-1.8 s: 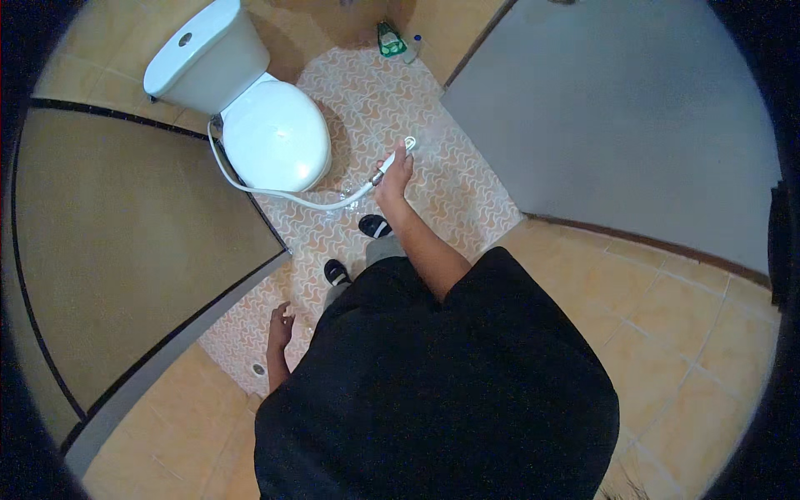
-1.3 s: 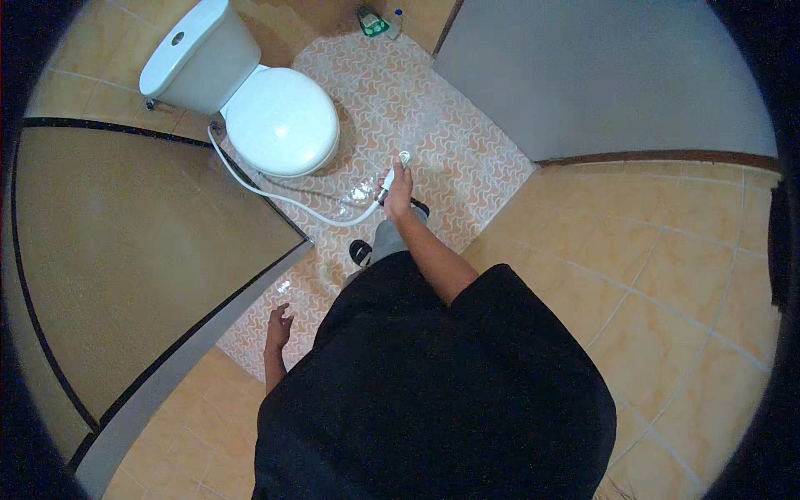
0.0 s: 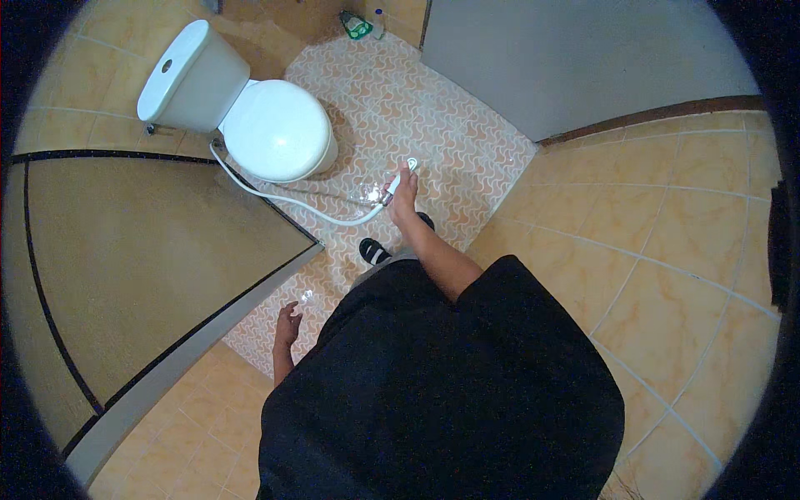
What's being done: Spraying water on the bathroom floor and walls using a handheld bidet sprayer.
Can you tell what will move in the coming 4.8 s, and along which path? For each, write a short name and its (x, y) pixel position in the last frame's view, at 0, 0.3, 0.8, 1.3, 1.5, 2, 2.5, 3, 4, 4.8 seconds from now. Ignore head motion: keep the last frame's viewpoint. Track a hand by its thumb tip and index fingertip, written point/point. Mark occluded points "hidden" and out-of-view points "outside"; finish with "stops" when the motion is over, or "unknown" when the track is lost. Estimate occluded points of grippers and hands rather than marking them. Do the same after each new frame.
white handheld bidet sprayer: (401, 177) (400, 179) (383, 177) (356, 187) (344, 187) (342, 193) (326, 180) (333, 169) (354, 158) (369, 167)
left hand: (300, 315)/(296, 302) (298, 316)/(293, 302) (291, 317)/(286, 304) (286, 316)/(281, 304) (284, 317)/(279, 304) (279, 320)/(274, 307) (276, 319)/(271, 306) (276, 316)/(271, 303) stops
right hand: (404, 165)/(401, 172) (406, 165)/(401, 171) (387, 166)/(383, 168) (356, 175)/(355, 181) (343, 177)/(343, 183) (341, 181)/(340, 188) (324, 171)/(324, 178) (331, 158)/(330, 163) (355, 150)/(353, 154) (376, 154)/(372, 159)

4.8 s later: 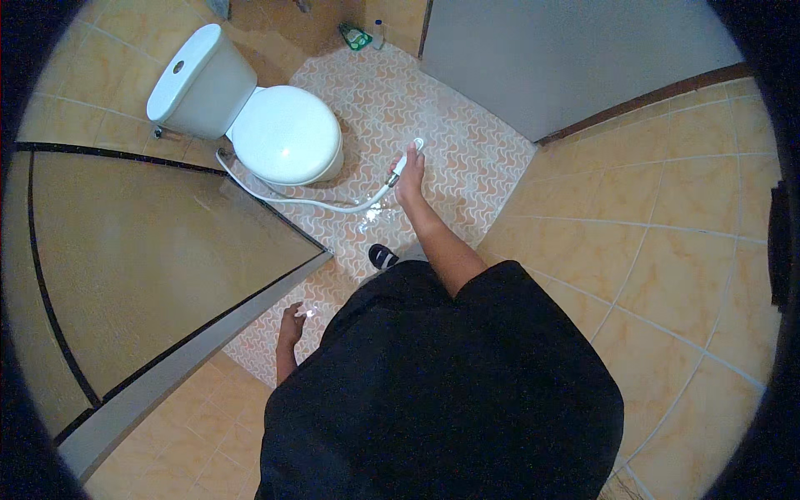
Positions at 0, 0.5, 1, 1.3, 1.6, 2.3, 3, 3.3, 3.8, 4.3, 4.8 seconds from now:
white handheld bidet sprayer: (406, 159) (406, 168) (386, 167) (369, 165) (321, 171) (286, 144) (278, 191) (321, 209) (361, 172) (416, 134) (436, 128)
left hand: (304, 316)/(301, 303) (304, 313)/(299, 299) (306, 314)/(301, 301) (315, 319)/(309, 307) (333, 322)/(324, 313) (425, 312)/(411, 311) (416, 309)/(402, 312) (463, 297)/(452, 304) (503, 183)/(497, 196) (512, 153)/(510, 168) (514, 112)/(517, 125)
right hand: (412, 146)/(408, 152) (412, 154)/(408, 163) (388, 154)/(385, 162) (368, 153)/(367, 161) (315, 169)/(318, 173) (292, 154)/(285, 144) (289, 191)/(277, 184) (332, 202)/(316, 203) (370, 159)/(354, 168) (417, 119)/(407, 139) (434, 113)/(434, 133)

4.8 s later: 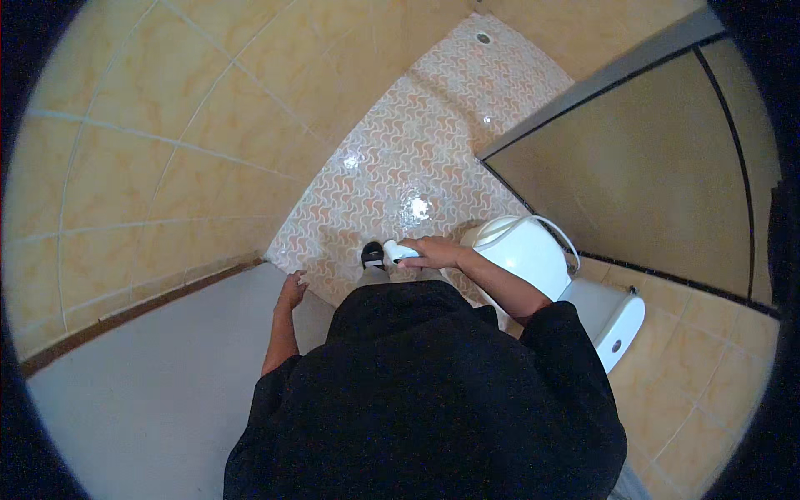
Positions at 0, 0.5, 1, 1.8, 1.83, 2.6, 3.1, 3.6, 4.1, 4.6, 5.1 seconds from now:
white handheld bidet sprayer: (401, 252) (400, 265) (407, 263) (435, 234) (436, 234) (458, 222) (454, 216) (444, 199) (445, 181) (467, 163) (470, 148)
left hand: (307, 286)/(304, 272) (346, 324)/(339, 312) (346, 318)/(338, 308) (346, 316)/(339, 304) (346, 315)/(340, 304) (352, 313)/(346, 300) (353, 313)/(348, 302) (338, 279)/(334, 266) (313, 246)/(310, 234) (292, 219)/(290, 206) (285, 228)/(285, 216)
right hand: (404, 267)/(402, 250) (404, 278)/(399, 261) (407, 274)/(408, 258) (430, 246)/(440, 231) (431, 246)/(441, 231) (454, 233)/(464, 219) (452, 228)/(459, 212) (443, 213)/(448, 196) (441, 191)/(451, 180) (459, 169)/(472, 166) (462, 151)/(475, 153)

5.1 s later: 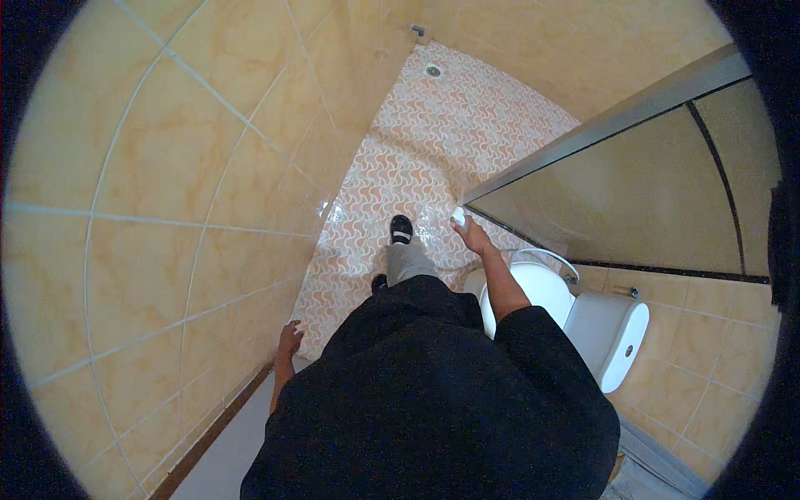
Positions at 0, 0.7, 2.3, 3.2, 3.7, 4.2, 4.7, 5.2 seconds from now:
white handheld bidet sprayer: (460, 217) (467, 175) (517, 159) (531, 168) (511, 169) (502, 170) (490, 171) (494, 160)
left hand: (303, 334)/(298, 321) (301, 251)/(299, 237) (327, 122)/(335, 116) (363, 115)/(370, 111) (352, 91)/(361, 88) (353, 86)/(362, 83) (337, 93)/(342, 91) (338, 95)/(348, 91)
right hand: (453, 225)/(464, 219) (461, 175)/(470, 176) (511, 148)/(516, 168) (526, 157)/(529, 176) (509, 160)/(509, 179) (501, 160)/(498, 175) (490, 163)/(487, 178) (495, 154)/(486, 166)

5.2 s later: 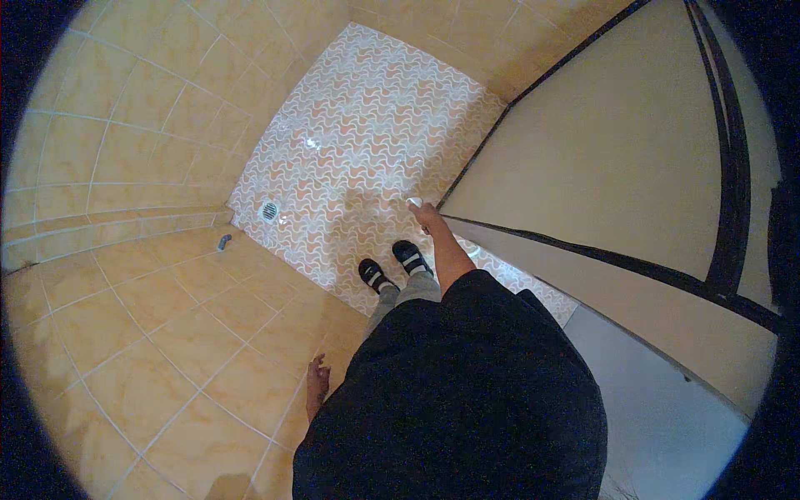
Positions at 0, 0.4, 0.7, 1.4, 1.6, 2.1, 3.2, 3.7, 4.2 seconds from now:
white handheld bidet sprayer: (415, 204) (417, 203) (406, 220) (416, 222) (420, 217) (430, 213) (435, 204) (435, 204) (429, 209)
left hand: (328, 368)/(321, 356) (326, 366)/(319, 353) (323, 356)/(318, 345) (318, 342)/(312, 330) (317, 339)/(310, 328) (322, 336)/(316, 325) stops
right hand: (408, 202)/(419, 215) (409, 204)/(422, 207) (400, 226)/(415, 214) (409, 235)/(423, 221) (414, 229)/(428, 216) (423, 225)/(438, 213) (427, 218)/(444, 203) stops

